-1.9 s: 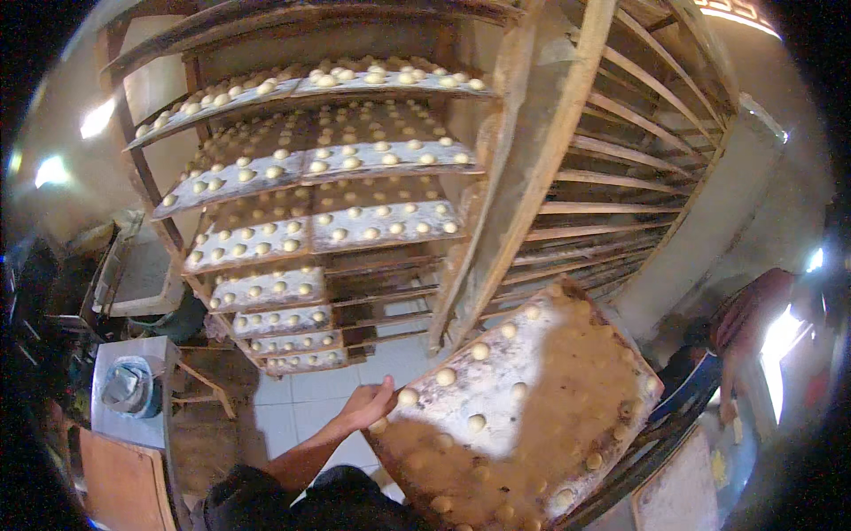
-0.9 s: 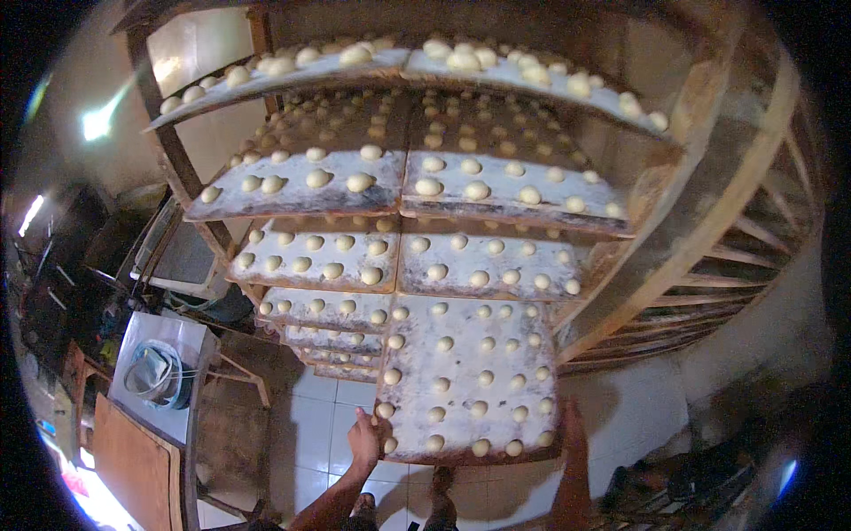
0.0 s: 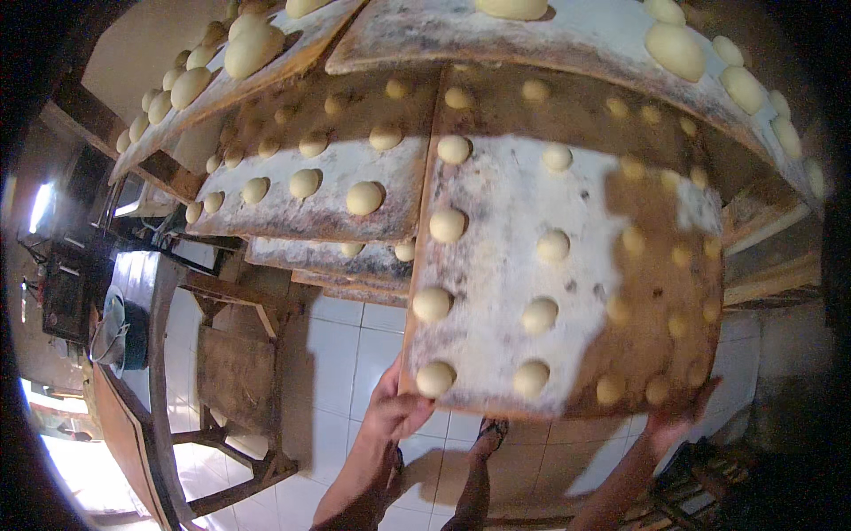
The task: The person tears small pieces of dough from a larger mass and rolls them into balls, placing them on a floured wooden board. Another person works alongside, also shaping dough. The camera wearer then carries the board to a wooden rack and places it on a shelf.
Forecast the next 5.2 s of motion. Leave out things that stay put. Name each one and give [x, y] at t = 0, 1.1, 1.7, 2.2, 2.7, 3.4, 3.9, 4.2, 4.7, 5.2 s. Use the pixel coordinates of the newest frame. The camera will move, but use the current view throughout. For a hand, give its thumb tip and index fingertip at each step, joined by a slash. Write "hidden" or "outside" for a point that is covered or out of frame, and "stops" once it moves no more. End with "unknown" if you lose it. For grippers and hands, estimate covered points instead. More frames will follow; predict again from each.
right hand: [714, 390]/[705, 364] outside unknown

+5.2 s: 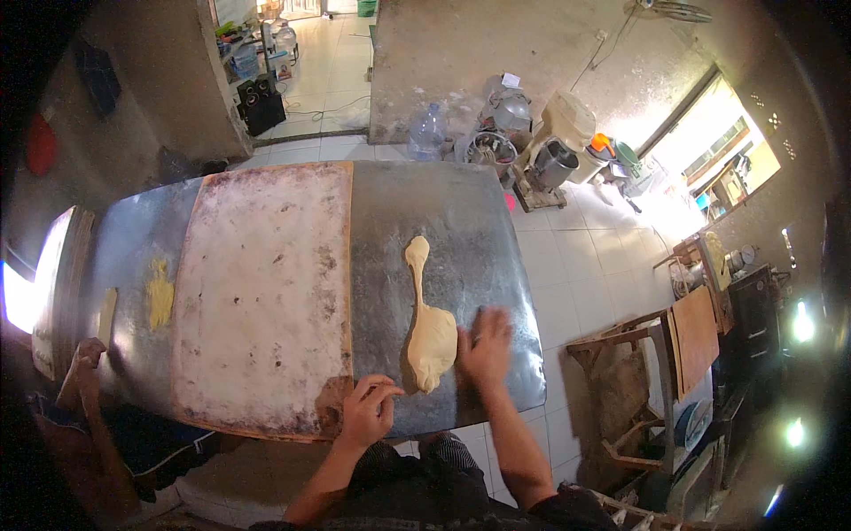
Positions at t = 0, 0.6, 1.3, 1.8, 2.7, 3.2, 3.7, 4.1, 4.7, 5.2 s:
large stretched dough mass: [431, 339] [431, 339] [431, 339] [428, 337] [430, 339] [437, 346] [435, 342] [448, 344] [449, 348] [436, 339]
small dough ball: hidden hidden hidden [495, 344] [326, 415] stops
left hand: [386, 395]/[397, 392] [384, 392]/[392, 396] [393, 400]/[402, 401] [431, 375]/[407, 363] [461, 402]/[456, 384] [479, 394]/[468, 395] [450, 400]/[459, 387] [441, 386]/[445, 380] [449, 331]/[437, 340] [439, 367]/[428, 363]
right hand: [468, 346]/[487, 324] [470, 342]/[487, 321] [482, 343]/[486, 319] [492, 344]/[500, 331] [452, 364]/[432, 382] [475, 417]/[479, 421] [463, 366]/[470, 343] [480, 385]/[483, 373] [485, 397]/[488, 395] [476, 349]/[483, 321]

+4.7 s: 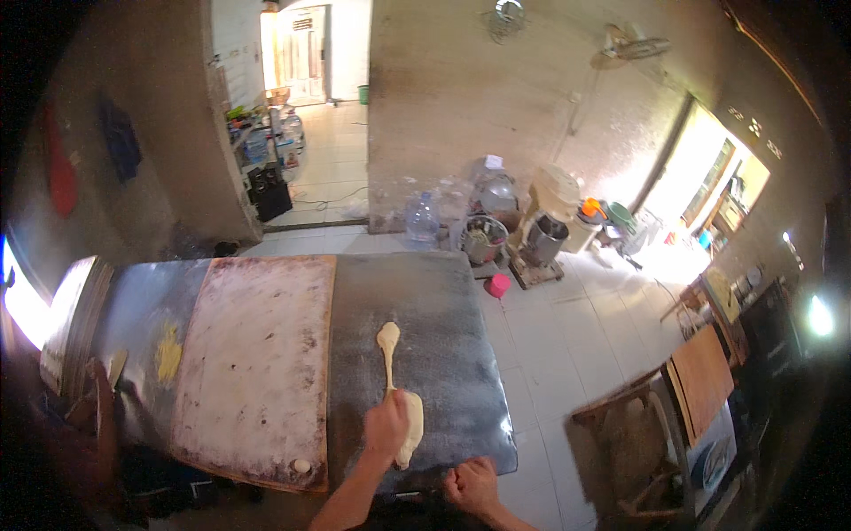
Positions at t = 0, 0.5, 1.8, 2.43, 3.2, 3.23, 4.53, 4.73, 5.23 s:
small dough ball: hidden hidden [468, 402] [307, 425] stops
left hand: [415, 403]/[407, 412] [410, 436]/[399, 432] [421, 453]/[391, 435] [413, 453]/[410, 444] [438, 447]/[432, 450] [435, 445]/[430, 447] [388, 454]/[384, 459] [388, 448]/[382, 452] [426, 449]/[409, 430]
right hand: [453, 463]/[458, 463] [449, 421]/[455, 396] [460, 400]/[470, 396] [443, 431]/[436, 432] [448, 478]/[455, 478] [451, 471]/[459, 467] [452, 423]/[454, 401] [444, 397]/[450, 373] [423, 392]/[425, 378]

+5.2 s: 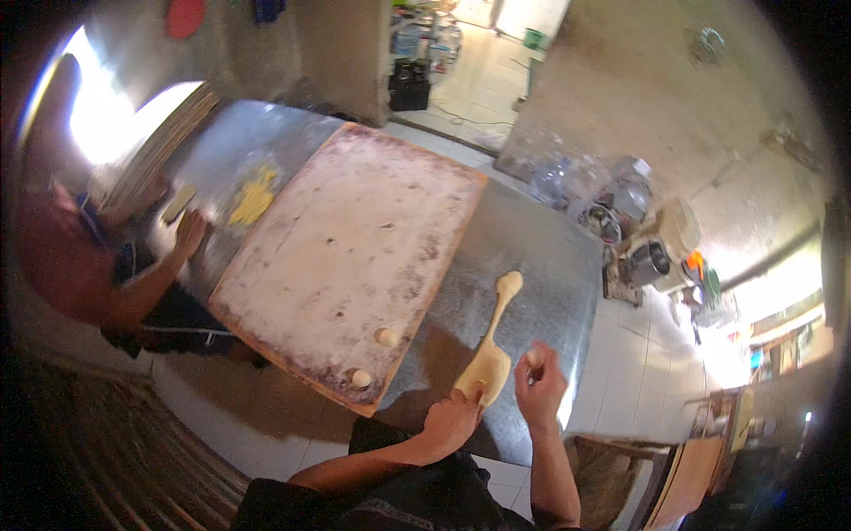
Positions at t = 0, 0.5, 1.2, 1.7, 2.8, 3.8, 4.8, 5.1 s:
small dough ball: [535, 358] [404, 292] stops
left hand: [481, 410]/[475, 385] [468, 416]/[468, 398] [501, 428]/[494, 425] [481, 411]/[491, 404] [452, 402]/[456, 399] [461, 402]/[456, 389] [484, 411]/[482, 408] [497, 422]/[505, 411]
right hand: [523, 360]/[533, 347] [547, 373]/[546, 356] [493, 441]/[487, 445] [492, 392]/[507, 371] [539, 360]/[553, 341] [495, 349]/[511, 330] [509, 432]/[506, 437] [496, 389]/[515, 366]

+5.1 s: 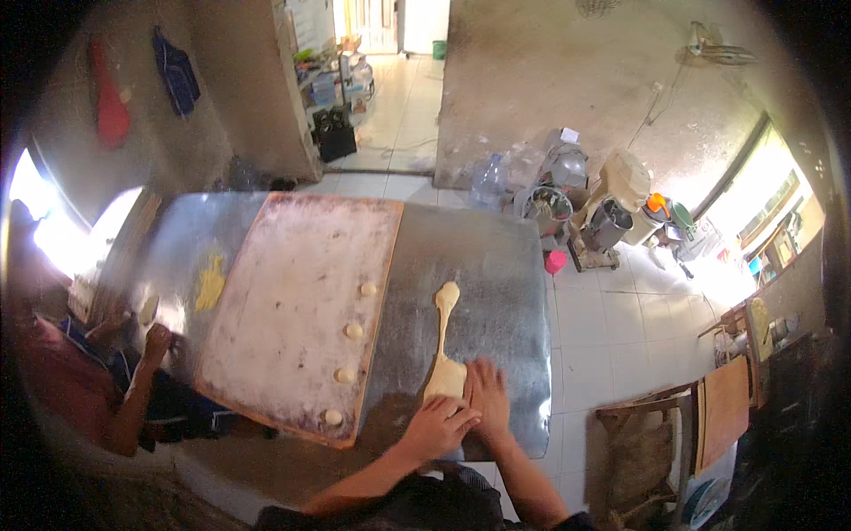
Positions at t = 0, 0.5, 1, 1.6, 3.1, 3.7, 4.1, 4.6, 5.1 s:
large stretched dough mass: [445, 376] [448, 384] [449, 375] [445, 377] [439, 395] [448, 374] [451, 375] [446, 380] [445, 386]
small dough ball: hidden [500, 399] hidden hidden [371, 254] stops
left hand: [473, 424]/[477, 412] [510, 409]/[504, 410] [443, 395]/[431, 393] [438, 404]/[432, 400] [429, 424]/[423, 416] [473, 430]/[474, 424] [474, 423]/[472, 417] [443, 430]/[451, 425] [429, 430]/[434, 426]
right hand: [471, 393]/[482, 367] [515, 389]/[505, 406] [459, 407]/[470, 377] [480, 366]/[490, 342] [409, 338]/[413, 317] [468, 422]/[451, 423] [483, 425]/[495, 410] [499, 367]/[522, 347] [504, 391]/[521, 366]

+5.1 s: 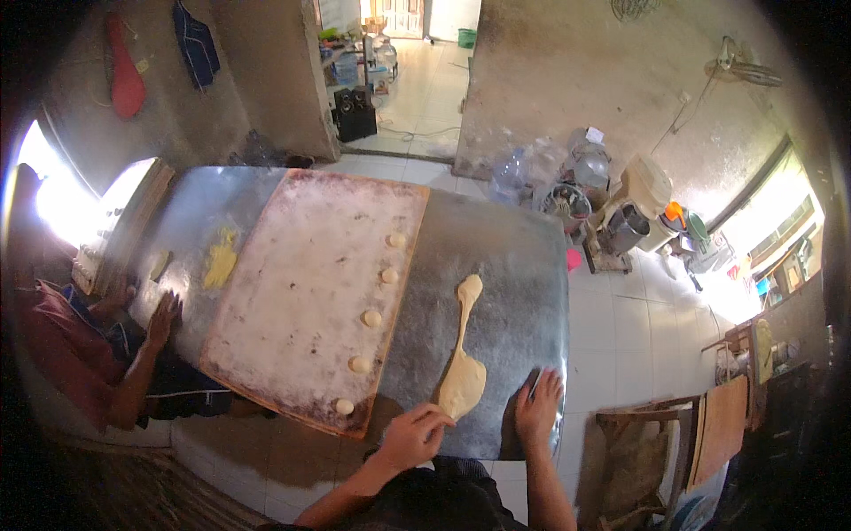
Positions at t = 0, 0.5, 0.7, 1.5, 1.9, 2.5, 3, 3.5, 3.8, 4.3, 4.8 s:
left hand: [443, 424]/[449, 421] [430, 420]/[438, 418] [425, 419]/[434, 415] [461, 411]/[455, 395] [455, 415]/[457, 409] [480, 412]/[470, 412] [476, 419]/[483, 404] [521, 403]/[517, 410] [462, 387]/[444, 385] [450, 389]/[446, 387] [437, 401]/[432, 399]
right hand: [518, 389]/[537, 365] [494, 384]/[502, 359] [512, 361]/[524, 338] [419, 195]/[428, 178] [487, 401]/[469, 409] [491, 437]/[493, 436] [472, 417]/[483, 393] [526, 396]/[516, 415] [507, 383]/[527, 364] [494, 394]/[506, 371] [499, 366]/[505, 346]

